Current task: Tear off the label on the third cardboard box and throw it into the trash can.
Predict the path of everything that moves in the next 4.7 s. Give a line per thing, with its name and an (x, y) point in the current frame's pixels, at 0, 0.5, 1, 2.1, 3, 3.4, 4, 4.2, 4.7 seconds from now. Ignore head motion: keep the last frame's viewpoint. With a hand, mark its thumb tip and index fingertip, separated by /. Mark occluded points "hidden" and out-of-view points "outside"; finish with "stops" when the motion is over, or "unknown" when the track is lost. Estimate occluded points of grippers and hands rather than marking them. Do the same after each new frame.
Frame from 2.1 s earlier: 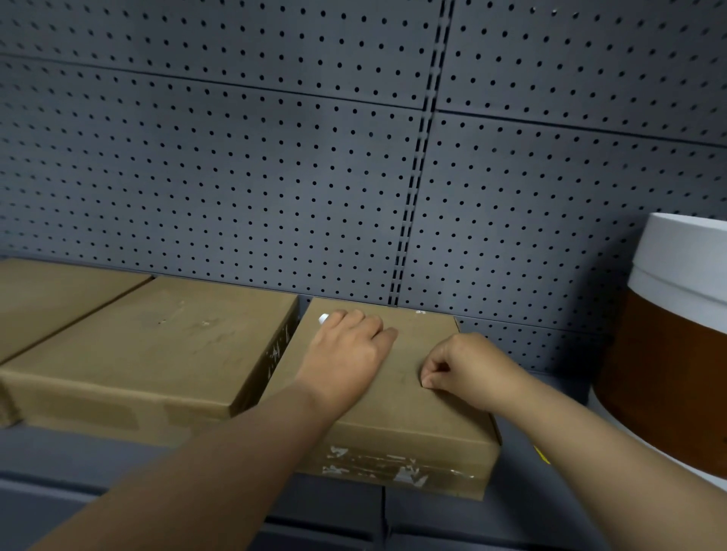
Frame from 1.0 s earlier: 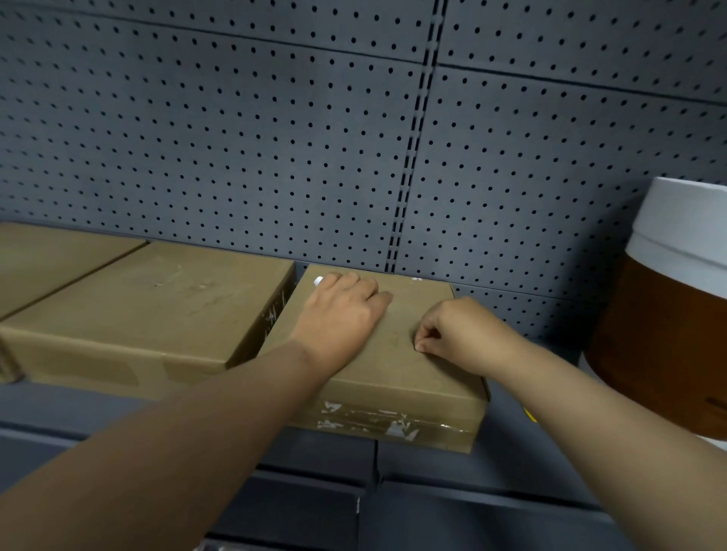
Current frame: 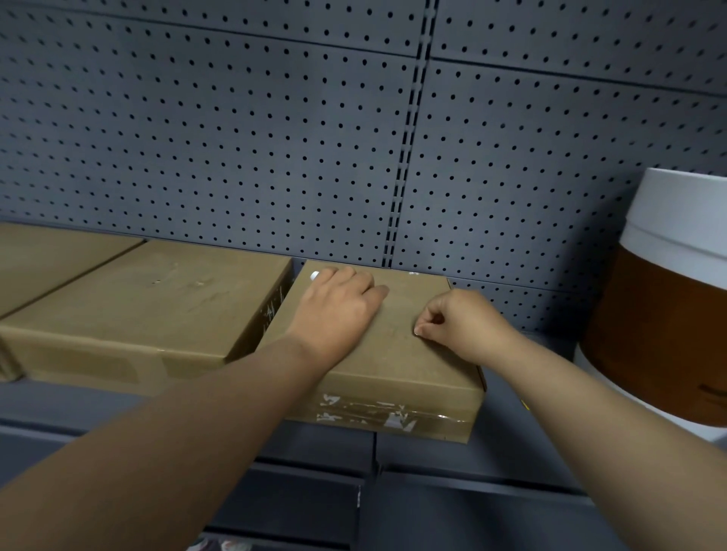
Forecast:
white barcode label: (315, 275) (312, 275) (311, 277) (375, 304) (379, 295) (390, 281) (380, 287) (382, 289) (302, 244)
left hand: (358, 311)/(374, 289) (364, 303)/(372, 290) (371, 301)/(374, 294) (366, 291)/(371, 281) (396, 276)/(397, 272) (403, 271)/(394, 276) (391, 264)/(384, 270) (398, 265)/(393, 268) (347, 284)/(346, 277)
right hand: (414, 323)/(413, 328) (415, 322)/(416, 325) (419, 315)/(418, 320) (421, 315)/(421, 321) (390, 275)/(383, 283) (394, 276)/(389, 280) (394, 270)/(386, 277) (396, 270)/(391, 280) (399, 320)/(398, 325)

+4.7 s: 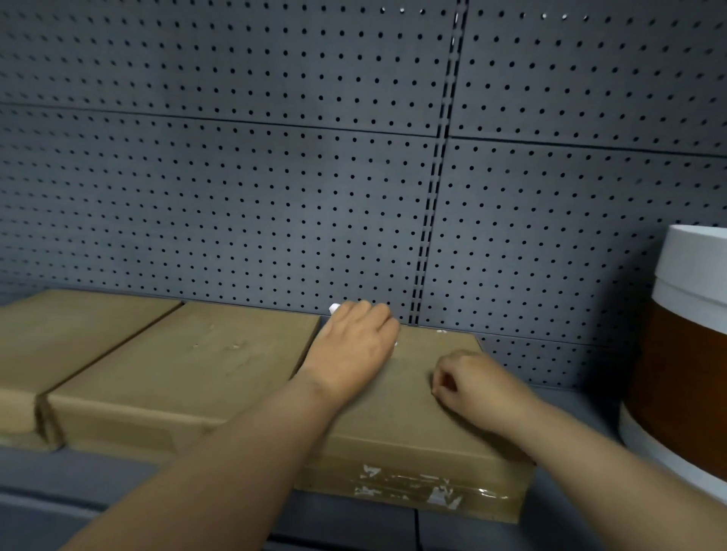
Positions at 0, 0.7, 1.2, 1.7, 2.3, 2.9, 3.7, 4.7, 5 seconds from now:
white barcode label: (335, 308) (323, 323) (322, 323) stops
left hand: (379, 346)/(378, 340) (374, 342)/(368, 345) (374, 341)/(369, 342) (368, 352)/(366, 346) stops
right hand: (433, 383)/(433, 388) (425, 386)/(426, 393) (445, 388)/(444, 395) (435, 366)/(434, 373) (401, 364)/(399, 369) (436, 355)/(437, 364) (429, 385)/(428, 391) (463, 388)/(462, 398) (470, 391)/(471, 399)

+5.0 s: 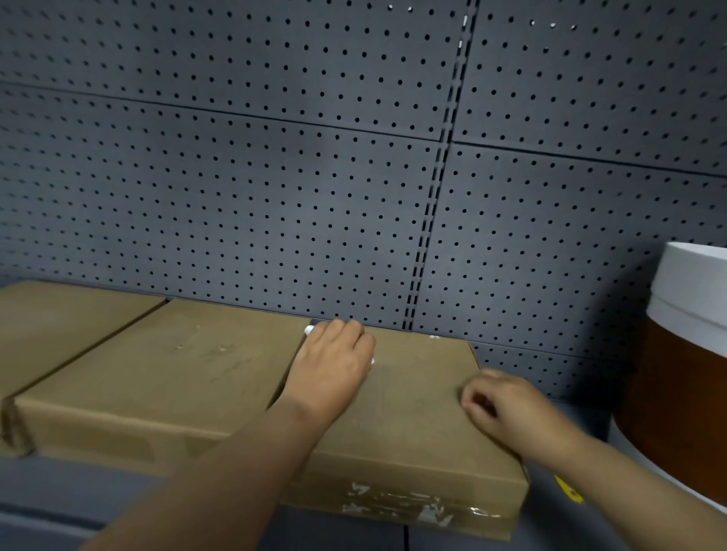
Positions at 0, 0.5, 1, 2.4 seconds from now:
white barcode label: (309, 329) (313, 332) (316, 333) outside
left hand: (359, 358)/(355, 353) (359, 360)/(359, 355) (366, 365)/(364, 358) outside
right hand: (464, 404)/(465, 411) (449, 349)/(451, 365) (408, 381)/(406, 390) outside

